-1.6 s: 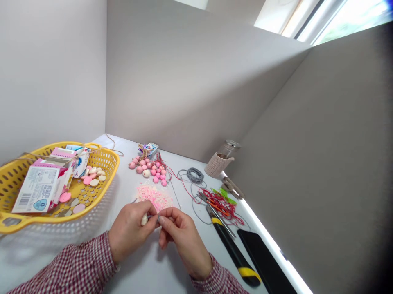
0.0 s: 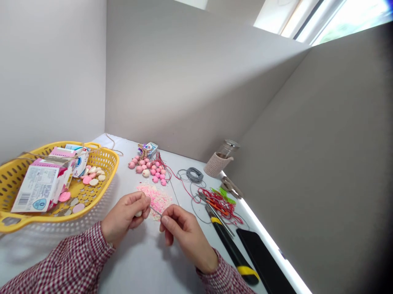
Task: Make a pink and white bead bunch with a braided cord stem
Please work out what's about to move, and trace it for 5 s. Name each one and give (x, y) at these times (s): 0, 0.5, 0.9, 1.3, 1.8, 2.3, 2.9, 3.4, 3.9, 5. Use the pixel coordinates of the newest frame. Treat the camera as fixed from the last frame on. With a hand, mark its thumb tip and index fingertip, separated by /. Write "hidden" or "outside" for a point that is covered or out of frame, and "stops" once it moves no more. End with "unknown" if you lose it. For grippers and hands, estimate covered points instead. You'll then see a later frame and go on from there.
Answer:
pink and white bead bunch on cords: (139, 212) (138, 211) (141, 217) (139, 216) (138, 213) (139, 218) (128, 215) (134, 218) (128, 213) (143, 219)
orange thread snips: (209, 201) (209, 201) (209, 201) (209, 201) (209, 201) (209, 201) (214, 203) (215, 203) hidden (154, 214)
left hand: (155, 197)/(145, 212) (152, 194)/(148, 208) (156, 201)/(153, 214) (155, 199)/(149, 211) (152, 194)/(143, 213) (158, 207)/(151, 211) (138, 208)/(144, 193) (148, 206)/(151, 202) (139, 206)/(145, 194) (149, 223)/(157, 220)
right hand: (161, 216)/(163, 224) (163, 208)/(156, 219) (155, 219)/(155, 231) (152, 224)/(155, 231) (153, 219)/(155, 232) (160, 219)/(161, 232) (225, 212)/(223, 217) (225, 207)/(221, 205) unknown

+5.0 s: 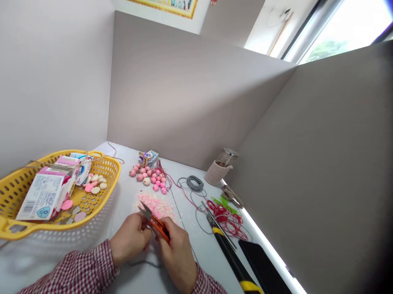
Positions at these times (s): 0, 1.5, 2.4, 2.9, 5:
pink and white bead bunch on cords: (144, 228) (137, 229) (136, 231) (138, 230) hidden
orange thread snips: (155, 223) (160, 221) (158, 220) (205, 210) (211, 234)
left hand: (150, 233)/(157, 230) (157, 211)/(150, 220) (156, 209)/(149, 219) (157, 212)/(154, 218) unknown
right hand: (160, 230)/(156, 233) (159, 227)/(159, 239) (159, 227)/(159, 242) (205, 207)/(212, 207) outside

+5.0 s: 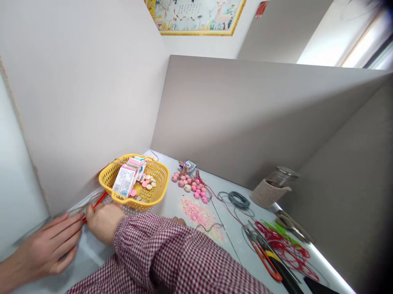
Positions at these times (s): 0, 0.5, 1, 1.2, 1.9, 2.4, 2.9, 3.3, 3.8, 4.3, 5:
pink and white bead bunch on cords: hidden hidden hidden (186, 243) (221, 225) (188, 199) (187, 196) (185, 200) (198, 187) (206, 191) (201, 198)
red and gold ribbon strip: (96, 204) (56, 253) (220, 206) (255, 226) (264, 247) stops
right hand: (93, 217)/(92, 213) (89, 227)/(87, 226) (223, 182)/(217, 200) (252, 201)/(262, 224) (245, 201)/(235, 207) (205, 171)/(204, 174) (200, 179)/(200, 178) (205, 172)/(203, 175) (212, 172)/(215, 176) (210, 178)/(214, 183) (214, 174)/(219, 179)

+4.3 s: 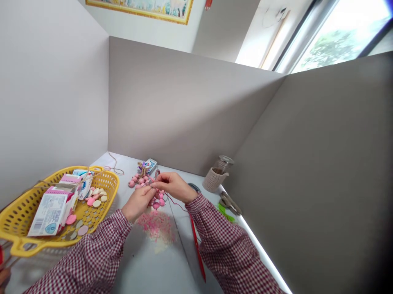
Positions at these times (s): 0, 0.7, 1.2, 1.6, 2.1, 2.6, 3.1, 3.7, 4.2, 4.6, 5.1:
pink and white bead bunch on cords: (149, 198) (147, 206) (147, 229) (156, 227) (144, 222) (150, 226) (151, 234) (158, 243) (135, 247) (133, 239) (131, 246)
left hand: (159, 186)/(159, 199) (153, 188)/(159, 196) (165, 192)/(166, 204) (174, 197)/(173, 209) (160, 194)/(154, 207) (167, 198)/(159, 212) (162, 217)/(159, 232) (170, 206)/(171, 217) (168, 198)/(164, 208) (153, 197)/(150, 206) (153, 194)/(147, 203)
right hand: (153, 184)/(157, 188) (153, 182)/(159, 185) (167, 169)/(172, 172) (182, 165)/(186, 168) (194, 172)/(200, 178) (157, 196)/(158, 213) (163, 193)/(164, 201) (168, 186)/(168, 194) (190, 183)/(185, 189) (209, 241)/(213, 254) (227, 260)/(225, 253)

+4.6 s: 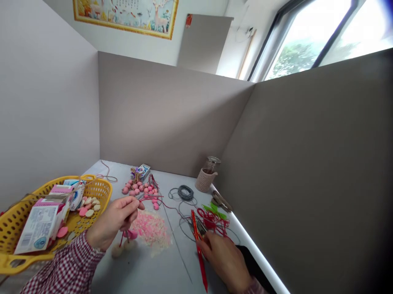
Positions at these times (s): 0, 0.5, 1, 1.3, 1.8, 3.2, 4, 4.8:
pink and white bead bunch on cords: (125, 240) (123, 247) (117, 246) (117, 244) (120, 245) (122, 244) (122, 243) (124, 252)
orange thread snips: (199, 230) (199, 230) (208, 236) (213, 240) (190, 244) (160, 212) hidden (178, 231)
left hand: (143, 198)/(141, 208) (143, 195)/(138, 206) (144, 194)/(140, 203) (145, 192)/(143, 200) (147, 192)/(143, 199) (148, 194)/(145, 199) (140, 188)/(135, 199) (132, 189)/(135, 192)
right hand: (200, 238)/(204, 250) (217, 254)/(216, 248) (202, 245)/(194, 236) (229, 257)/(214, 241) (171, 246)/(168, 245) (164, 202)/(158, 221) (185, 205)/(186, 209) (129, 224)/(123, 237)

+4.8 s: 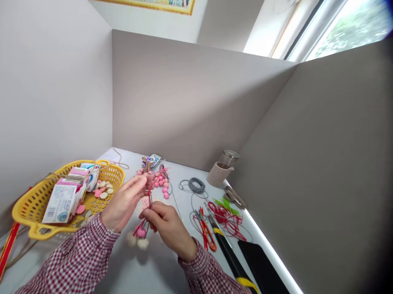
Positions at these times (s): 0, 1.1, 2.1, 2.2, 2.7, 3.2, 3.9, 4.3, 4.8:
pink and white bead bunch on cords: (139, 236) (137, 227) (142, 236) (142, 236) (139, 229) (135, 227) (141, 246) (141, 242) (151, 221)
left hand: (147, 177)/(150, 181) (144, 203)/(149, 217) (153, 212)/(159, 224) (154, 211)/(159, 227) (147, 205)/(152, 215) (144, 204)/(150, 210) (153, 219)/(158, 233) (154, 219)/(158, 230) (146, 210)/(159, 209)
right hand: (143, 210)/(138, 222) (159, 178)/(160, 178) (141, 203)/(146, 209) (149, 198)/(152, 203) unknown

